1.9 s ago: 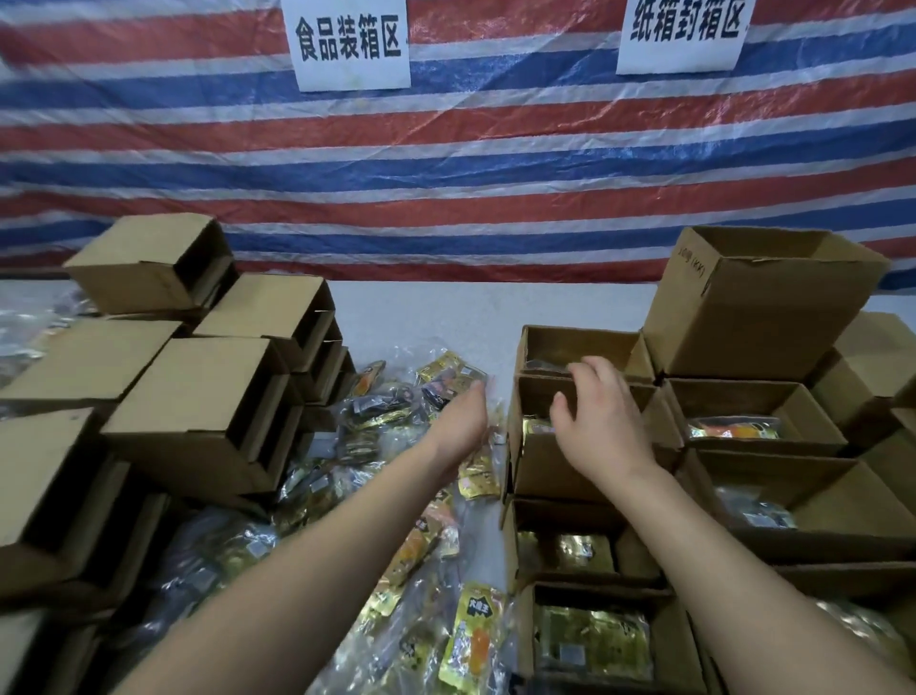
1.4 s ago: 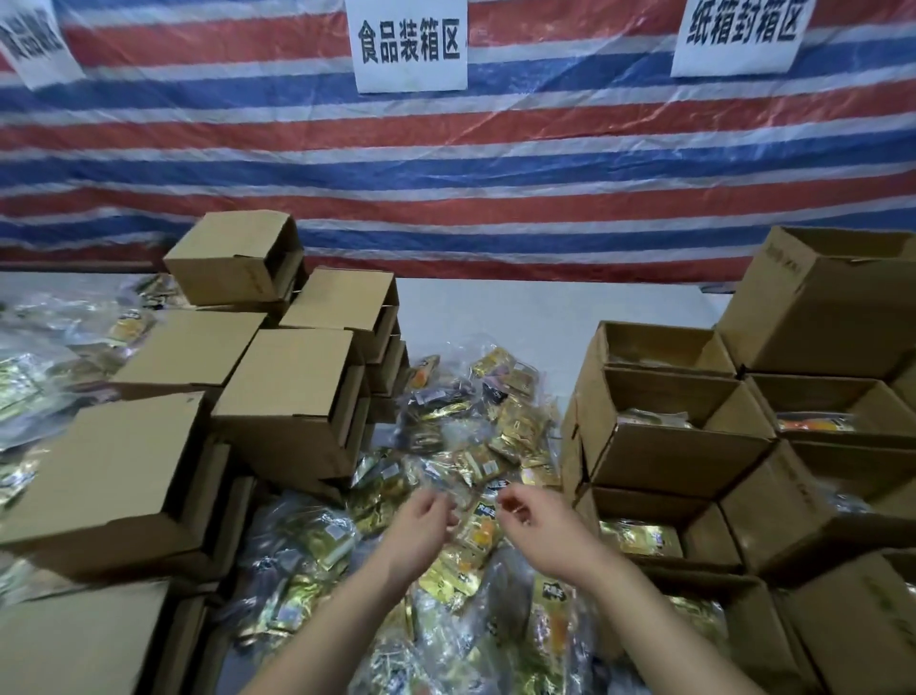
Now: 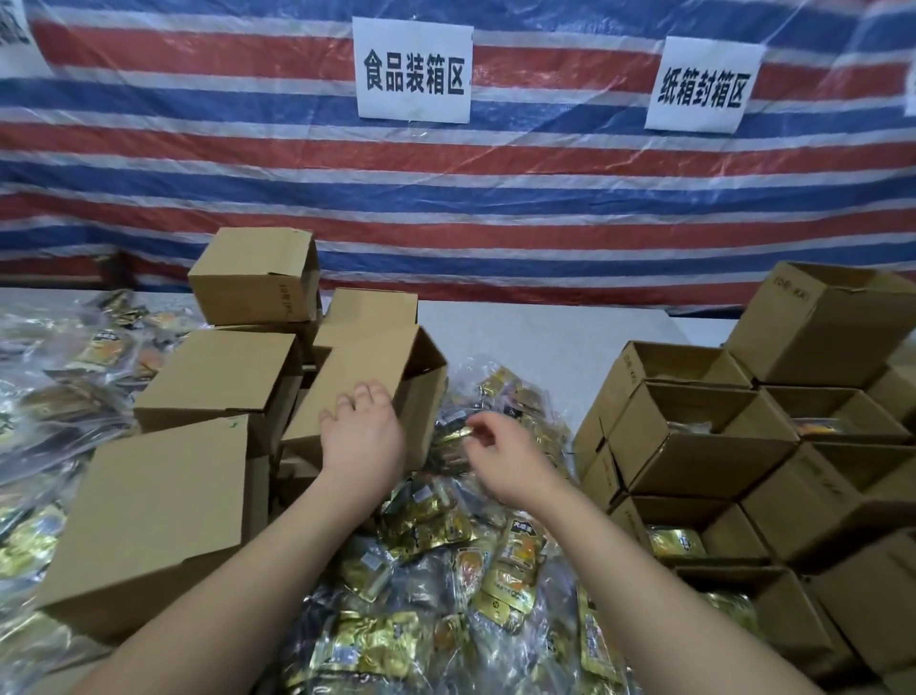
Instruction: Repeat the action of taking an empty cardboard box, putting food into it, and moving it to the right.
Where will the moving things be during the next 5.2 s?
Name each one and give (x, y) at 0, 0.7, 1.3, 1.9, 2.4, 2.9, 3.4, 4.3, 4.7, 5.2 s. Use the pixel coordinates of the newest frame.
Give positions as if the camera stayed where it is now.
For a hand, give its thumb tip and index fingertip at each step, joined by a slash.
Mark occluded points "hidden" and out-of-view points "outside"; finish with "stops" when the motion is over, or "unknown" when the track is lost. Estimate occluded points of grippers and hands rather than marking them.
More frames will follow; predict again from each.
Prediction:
open cardboard box: (366, 398) (564, 686) (545, 687) (557, 691) (557, 691) outside outside outside outside (569, 684)
clear bag of gold snack packets: (508, 570) (508, 570) (520, 560) (562, 486) (623, 514) (526, 669) outside outside outside outside
clear bag of gold snack packets: (422, 519) (422, 519) (422, 519) (422, 519) (422, 519) (422, 519) (422, 519) (422, 519) (422, 519) (446, 515)
left hand: (384, 423)/(365, 380) (518, 624)/(542, 615) (552, 569)/(522, 540) (567, 500)/(552, 478) (552, 560)/(532, 517) (489, 621)/(502, 640) (492, 633)/(501, 645) (497, 640)/(504, 648) (500, 634)/(518, 637) (443, 514)/(434, 483)
right hand: (463, 438)/(462, 417) (627, 614)/(612, 612) (611, 633)/(608, 623) (610, 503)/(609, 504) (591, 514)/(587, 491) outside/(510, 669) (536, 693)/outside (521, 683)/outside (546, 621)/(556, 645) (565, 577)/(558, 609)

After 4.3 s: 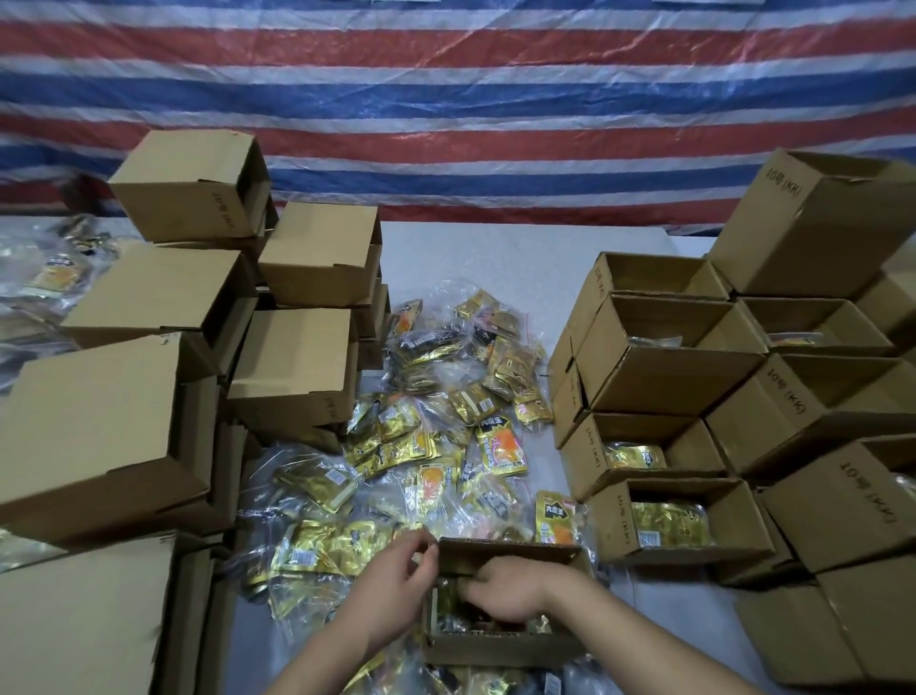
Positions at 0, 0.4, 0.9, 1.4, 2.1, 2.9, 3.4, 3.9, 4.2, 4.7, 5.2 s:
open cardboard box: (504, 602) (501, 600) (501, 582) (500, 579) (514, 583) (514, 583) (514, 583) (514, 583) (507, 618) (504, 608) (507, 605)
clear bag of gold snack packets: (394, 441) (394, 441) (412, 433) (409, 439) (420, 432) (532, 379) (588, 394) (577, 478) (492, 561) (473, 608) (475, 611)
left hand: (437, 545)/(444, 552) (440, 540)/(455, 542) (406, 434)/(398, 405) (408, 452)/(396, 398) (392, 433)/(398, 407) (508, 306)/(516, 333) (566, 313)/(570, 373) (466, 529)/(458, 511) (453, 532)/(464, 540) (451, 535)/(456, 564) (451, 535)/(458, 566)
right hand: (460, 581)/(480, 613) (485, 528)/(497, 549) (507, 489)/(502, 517) (498, 499)/(517, 535) (488, 495)/(497, 524) (599, 319)/(505, 324) (558, 378)/(525, 362) (539, 507)/(547, 450) (507, 605)/(484, 565) (473, 642)/(462, 575) (475, 597)/(493, 628)

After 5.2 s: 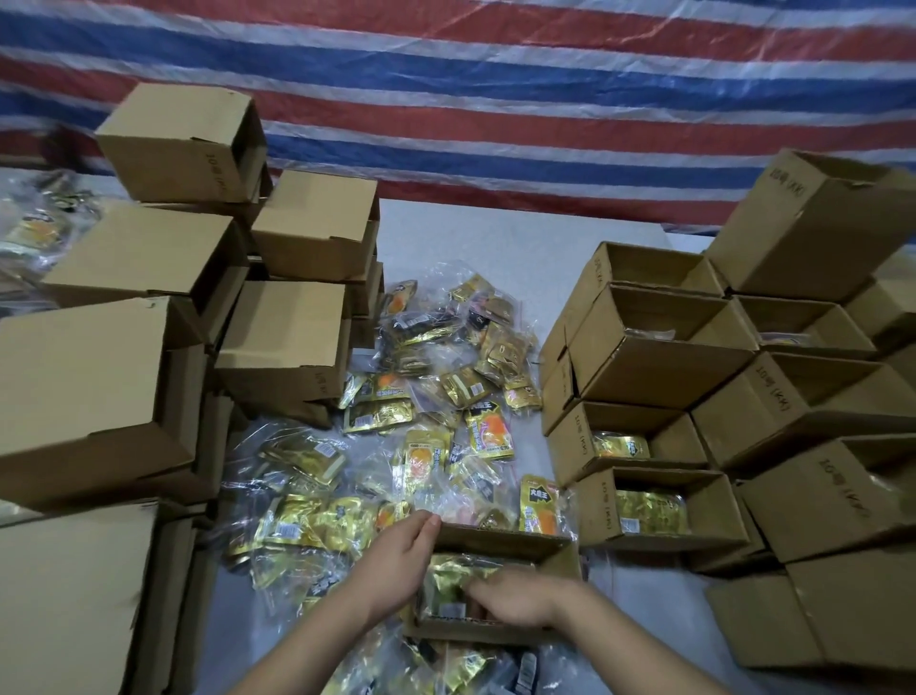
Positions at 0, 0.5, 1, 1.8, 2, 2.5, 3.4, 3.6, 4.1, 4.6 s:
open cardboard box: (491, 583) (494, 584) (491, 588) (658, 431) (687, 409) stops
clear bag of gold snack packets: (458, 588) (455, 582) (687, 401) stops
left hand: (437, 513)/(443, 544) (435, 512)/(446, 535) (445, 553)/(435, 520) (593, 401)/(578, 380) (612, 388)/(597, 379) (631, 386)/(633, 382) (655, 351)/(609, 362) (592, 353)/(570, 364) (416, 452)/(423, 476) (334, 362)/(327, 347)
right hand: (458, 575)/(474, 605) (456, 562)/(473, 593) (549, 550)/(547, 517) (736, 400)/(724, 381) (761, 381)/(757, 364) (752, 376)/(752, 348) (742, 355)/(747, 354) (725, 337)/(730, 355) (572, 440)/(588, 471) (483, 436)/(489, 454)

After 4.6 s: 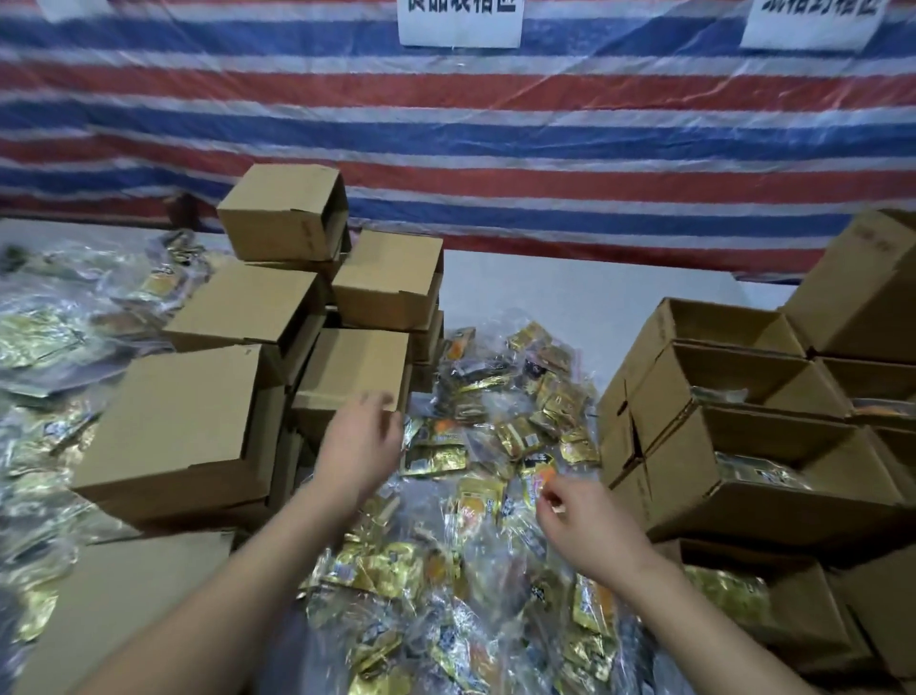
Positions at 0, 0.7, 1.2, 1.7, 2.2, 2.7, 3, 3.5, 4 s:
open cardboard box: (389, 279) (387, 276) (455, 267) (512, 500) (501, 605) (536, 653) (542, 647) (534, 638) (545, 647)
clear bag of gold snack packets: (475, 512) (475, 512) (475, 512) (475, 512) (475, 512) (475, 512) (475, 512) (485, 500) (487, 453)
left hand: (397, 411)/(392, 396) (432, 317)/(429, 298) (468, 268)/(443, 219) (492, 411)/(502, 398) (475, 540)/(465, 519) (510, 599)/(516, 581) (498, 501)/(484, 496) (498, 531)/(466, 506) (492, 444)/(477, 437)
right hand: (537, 494)/(544, 513) (503, 368)/(509, 367) (518, 275)/(523, 264) (565, 436)/(550, 414) (565, 544)/(556, 548) (602, 615)/(596, 608) (594, 605)/(594, 584) (572, 594)/(572, 575) (563, 540)/(564, 523)

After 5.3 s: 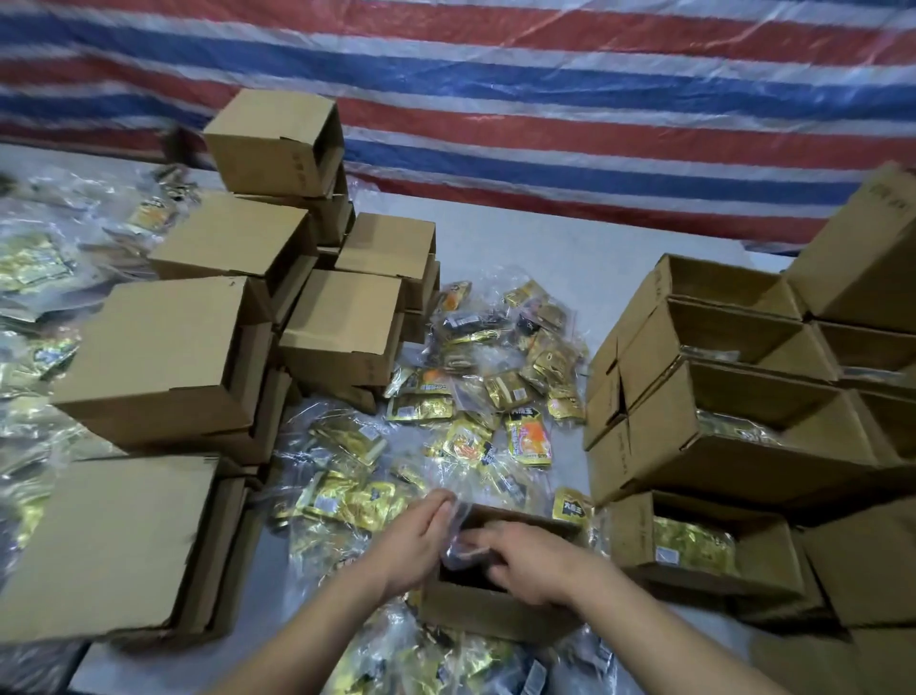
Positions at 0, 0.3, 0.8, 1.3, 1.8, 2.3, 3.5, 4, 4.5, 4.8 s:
clear bag of gold snack packets: (465, 542) (464, 573) (465, 581) (497, 584) (497, 584) (497, 584) (497, 584) hidden hidden hidden
clear bag of gold snack packets: (355, 503) (355, 503) (355, 503) (355, 503) (364, 504) (373, 461) (607, 458) (491, 566) (474, 556) (476, 572)
left hand: (456, 503)/(465, 518) (454, 509)/(464, 514) (457, 515)/(466, 521) (442, 498)/(447, 484) (350, 532)/(377, 464) (390, 489)/(372, 443) (528, 435)/(529, 443) (461, 503)/(472, 526) (447, 497)/(465, 520) (454, 502)/(467, 525)
right hand: (485, 570)/(450, 541) (478, 594)/(470, 579) (463, 575)/(468, 594) (524, 537)/(519, 535) (522, 530)/(523, 540) (520, 490)/(521, 485) (638, 411)/(592, 413) (497, 594)/(478, 529) (492, 575)/(467, 540) (503, 583)/(474, 547)

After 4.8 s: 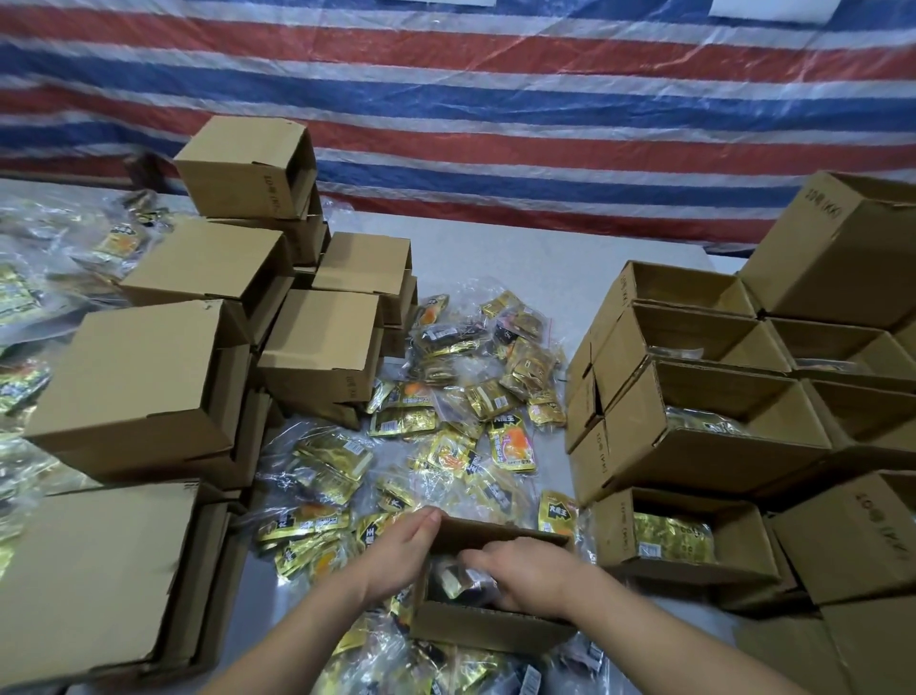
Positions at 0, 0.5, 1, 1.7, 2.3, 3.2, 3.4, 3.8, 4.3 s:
open cardboard box: (491, 588) (492, 594) (490, 595) (481, 593) (528, 563) (697, 508) (696, 508) (717, 505) (717, 505)
clear bag of gold snack packets: (465, 580) (462, 589) (466, 589) (762, 507) stops
clear bag of gold snack packets: (557, 514) (557, 514) (557, 514) (557, 514) (557, 514) (557, 514) (557, 514) (558, 540) (541, 537)
left hand: (440, 511)/(453, 533) (441, 518)/(451, 542) (443, 520)/(454, 542) (452, 513)/(461, 536) (493, 492)/(499, 502) (718, 435)/(659, 413) (685, 427)/(658, 427) (596, 610)/(589, 570) (538, 649)/(540, 596)
right hand: (491, 589)/(462, 555) (467, 614)/(458, 560) (459, 598)/(477, 623) (508, 542)/(509, 550) (615, 522)/(617, 529) (813, 476)/(840, 454) (813, 476)/(819, 458) (763, 500)/(738, 482) (668, 492)/(651, 490)

